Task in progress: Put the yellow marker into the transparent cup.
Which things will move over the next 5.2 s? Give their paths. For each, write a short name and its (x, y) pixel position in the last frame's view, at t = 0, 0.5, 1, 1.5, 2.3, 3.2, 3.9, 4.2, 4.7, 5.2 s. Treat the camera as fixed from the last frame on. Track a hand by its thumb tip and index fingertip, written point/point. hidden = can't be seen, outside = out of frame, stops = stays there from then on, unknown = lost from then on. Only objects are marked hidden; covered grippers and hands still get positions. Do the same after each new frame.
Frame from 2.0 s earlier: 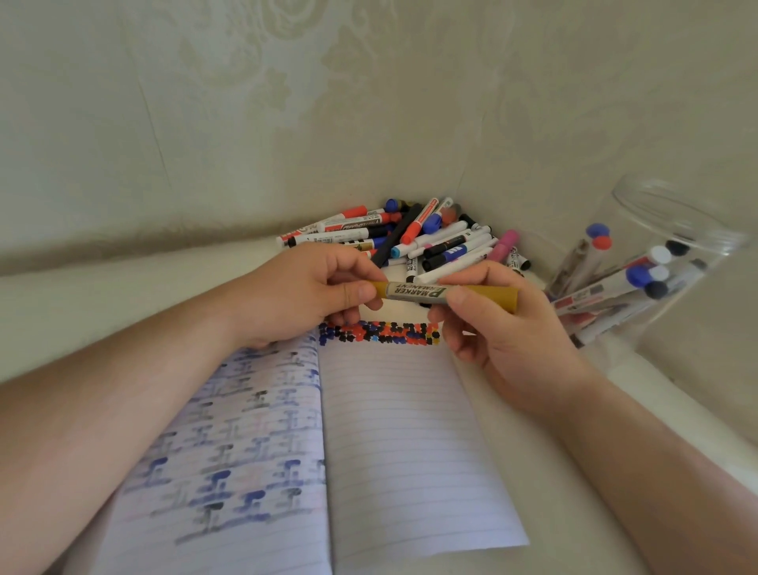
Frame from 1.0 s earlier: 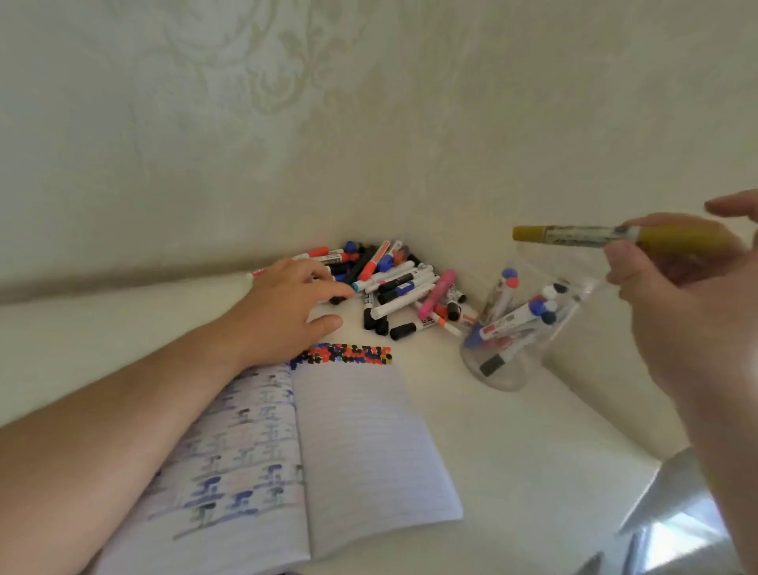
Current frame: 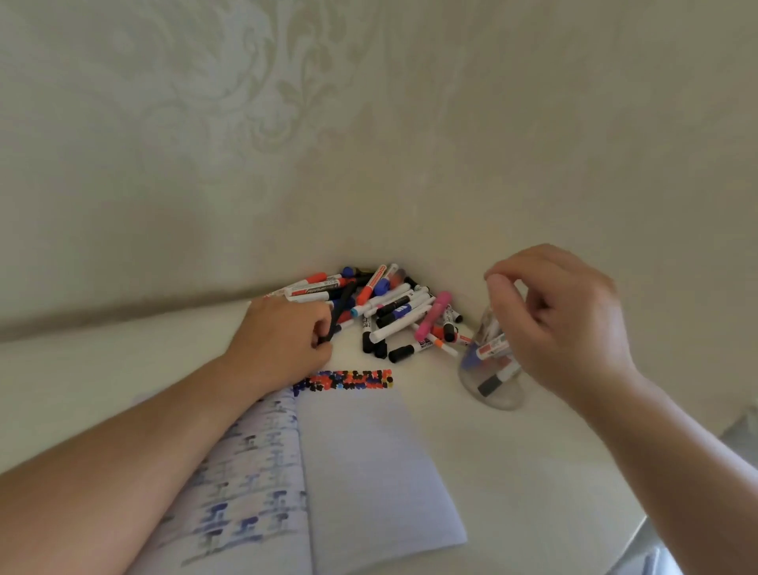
all-black marker: (339, 308) (323, 289) (403, 336) (409, 337) (345, 344) (348, 361) (349, 362) (351, 361) (369, 321) (351, 317)
left hand: (327, 341)/(322, 335) (326, 316)/(323, 326) (356, 336)/(365, 341) (346, 360)/(339, 337) (309, 379)/(307, 375) (306, 380)/(305, 376) (307, 379)/(305, 375) (306, 380)/(304, 376) (280, 319)/(294, 311) (292, 315)/(312, 310)
right hand: (506, 274)/(491, 289) (380, 323)/(372, 338) (376, 324)/(366, 320) (374, 325)/(376, 324) (301, 362)/(321, 365) (310, 373)/(323, 381) (311, 373)/(325, 381) (312, 370)/(328, 379) (350, 319)/(348, 316) (356, 313)/(350, 309)

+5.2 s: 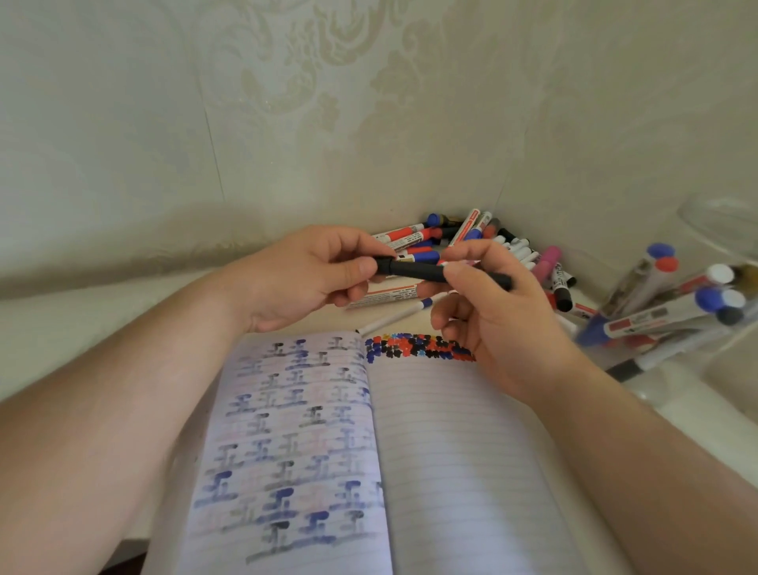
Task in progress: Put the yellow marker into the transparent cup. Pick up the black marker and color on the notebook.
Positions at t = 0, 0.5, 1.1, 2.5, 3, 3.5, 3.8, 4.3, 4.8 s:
all-black marker: (438, 274) (401, 276) (241, 296) outside stops
thin white marker with blue band: (397, 317) (397, 317) (397, 317) (423, 275) (443, 295) (470, 306) (452, 318) (439, 323) (442, 325)
left hand: (369, 269)/(392, 264) (357, 249)/(376, 263) (208, 308)/(212, 302) (330, 292)/(336, 280) (400, 301)/(405, 305) (346, 332)/(386, 346) (368, 343)/(394, 349) stops
right hand: (447, 269)/(440, 264) (416, 284)/(422, 285) (394, 291)/(378, 289) (418, 272)/(417, 261) (412, 279)/(438, 293) (401, 325)/(421, 329) (398, 338)/(413, 345) (388, 342)/(404, 352) (389, 342)/(406, 353)

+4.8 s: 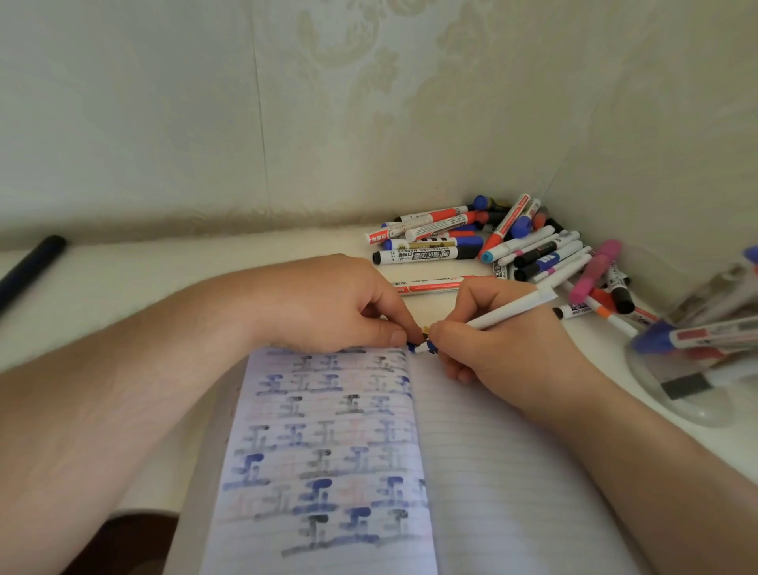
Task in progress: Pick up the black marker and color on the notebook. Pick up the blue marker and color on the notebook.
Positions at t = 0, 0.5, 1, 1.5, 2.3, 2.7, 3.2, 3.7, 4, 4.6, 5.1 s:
thin white marker with blue band: (494, 317) (489, 321) (507, 303) (502, 271) (485, 278) (485, 266) (725, 218) outside outside hidden hidden
white marker with red cap and red stripe: (431, 285) (431, 285) (431, 285) (431, 285) (431, 285) (431, 285) (431, 285) (431, 285) (453, 290) (476, 285) (481, 264)
left hand: (409, 335)/(434, 339) (411, 337)/(432, 342) (401, 326)/(429, 318) (396, 274)/(403, 269) (402, 277)/(411, 276) (405, 258)/(414, 269) (444, 298)/(460, 278) (409, 292)/(412, 272) (402, 274)/(412, 264) (409, 272)/(419, 268) (456, 263)/(460, 234)
right hand: (432, 330)/(454, 343) (430, 332)/(454, 345) (440, 316)/(465, 328) (516, 272)/(490, 266) (481, 271)/(482, 274) (499, 261)/(481, 261) (721, 192)/(712, 206) outside outside outside (471, 264)/(475, 263)

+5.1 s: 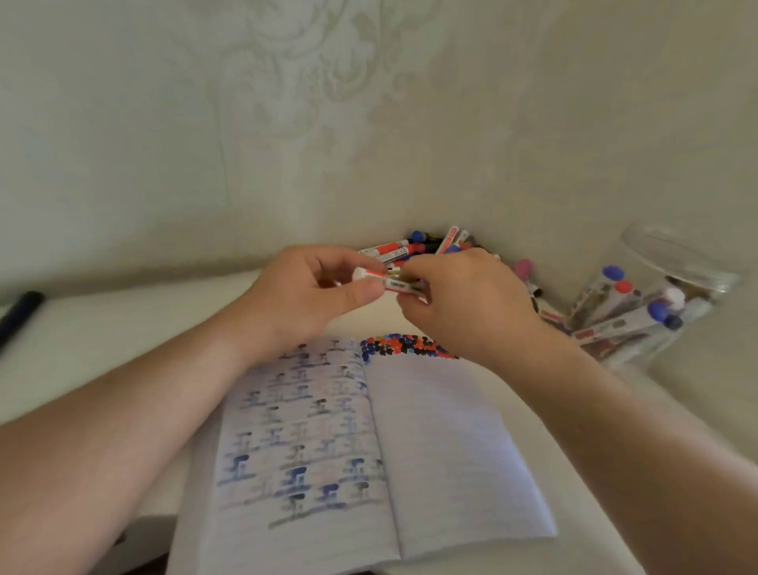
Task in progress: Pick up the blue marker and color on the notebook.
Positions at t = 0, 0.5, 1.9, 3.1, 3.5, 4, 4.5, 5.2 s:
white marker with red cap and red stripe: (393, 283) (436, 292) (428, 294) (449, 304) (438, 315) (432, 317) stops
left hand: (387, 285)/(390, 264) (397, 311)/(382, 305) (402, 309)/(379, 311) (362, 363)/(379, 337) (373, 364)/(383, 342) stops
right hand: (404, 286)/(407, 285) (389, 281)/(415, 298) (378, 285)/(409, 305) (390, 314)/(416, 314) (397, 332)/(414, 336) (393, 333)/(413, 339) (392, 337)/(409, 343) (394, 333)/(415, 340)

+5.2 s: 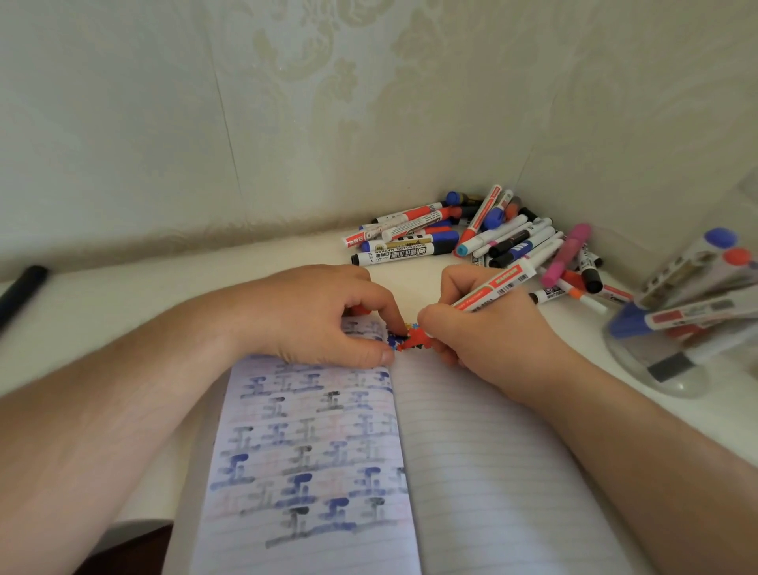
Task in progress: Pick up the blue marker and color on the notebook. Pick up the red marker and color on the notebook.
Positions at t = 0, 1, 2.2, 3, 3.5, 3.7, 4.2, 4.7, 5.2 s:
white marker with red cap and red stripe: (474, 300) (443, 260) outside hidden hidden hidden hidden hidden hidden
white marker with red cap and red label: (371, 234) hidden (374, 251) (380, 245) (458, 265) (469, 271) (541, 223) (489, 297) (480, 302)
left hand: (397, 354)/(412, 327) (377, 258)/(382, 263) (371, 274)/(387, 256) (412, 245)/(399, 231) (423, 285)/(425, 276) (430, 288)/(434, 281) (380, 325)/(404, 331) (403, 335)/(411, 333) (399, 333)/(410, 333)
right hand: (426, 314)/(452, 324) (483, 232)/(419, 252) outside (406, 266)/(402, 227) (430, 235)/(458, 259) (430, 255)/(467, 277) (461, 234)/(493, 244) (436, 310)/(459, 318) (431, 318)/(452, 324)

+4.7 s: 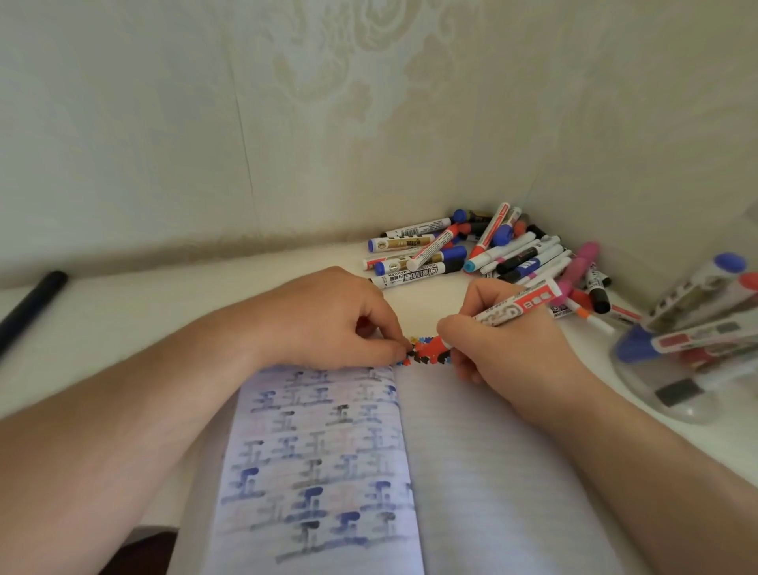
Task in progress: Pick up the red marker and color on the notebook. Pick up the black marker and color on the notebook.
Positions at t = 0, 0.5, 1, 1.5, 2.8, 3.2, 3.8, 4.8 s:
white marker with red cap and red label: (495, 315) (486, 320) (485, 323) (488, 318) (447, 285) (470, 282) outside hidden
white marker with black cap: (416, 274) (416, 274) (416, 274) (416, 274) hidden hidden (416, 279) (474, 268)
left hand: (409, 351)/(417, 348) (405, 348)/(415, 348) (404, 348)/(414, 348) (403, 350)/(414, 350) (385, 252)/(389, 279) (415, 260)/(416, 277) (393, 291)/(400, 274) (429, 246)/(435, 224)
right hand: (443, 326)/(465, 335) (437, 334)/(458, 341) (438, 338)/(457, 346) (440, 328)/(462, 338) (474, 276)/(477, 296) (479, 261)/(493, 279) outside (443, 264)/(465, 291)

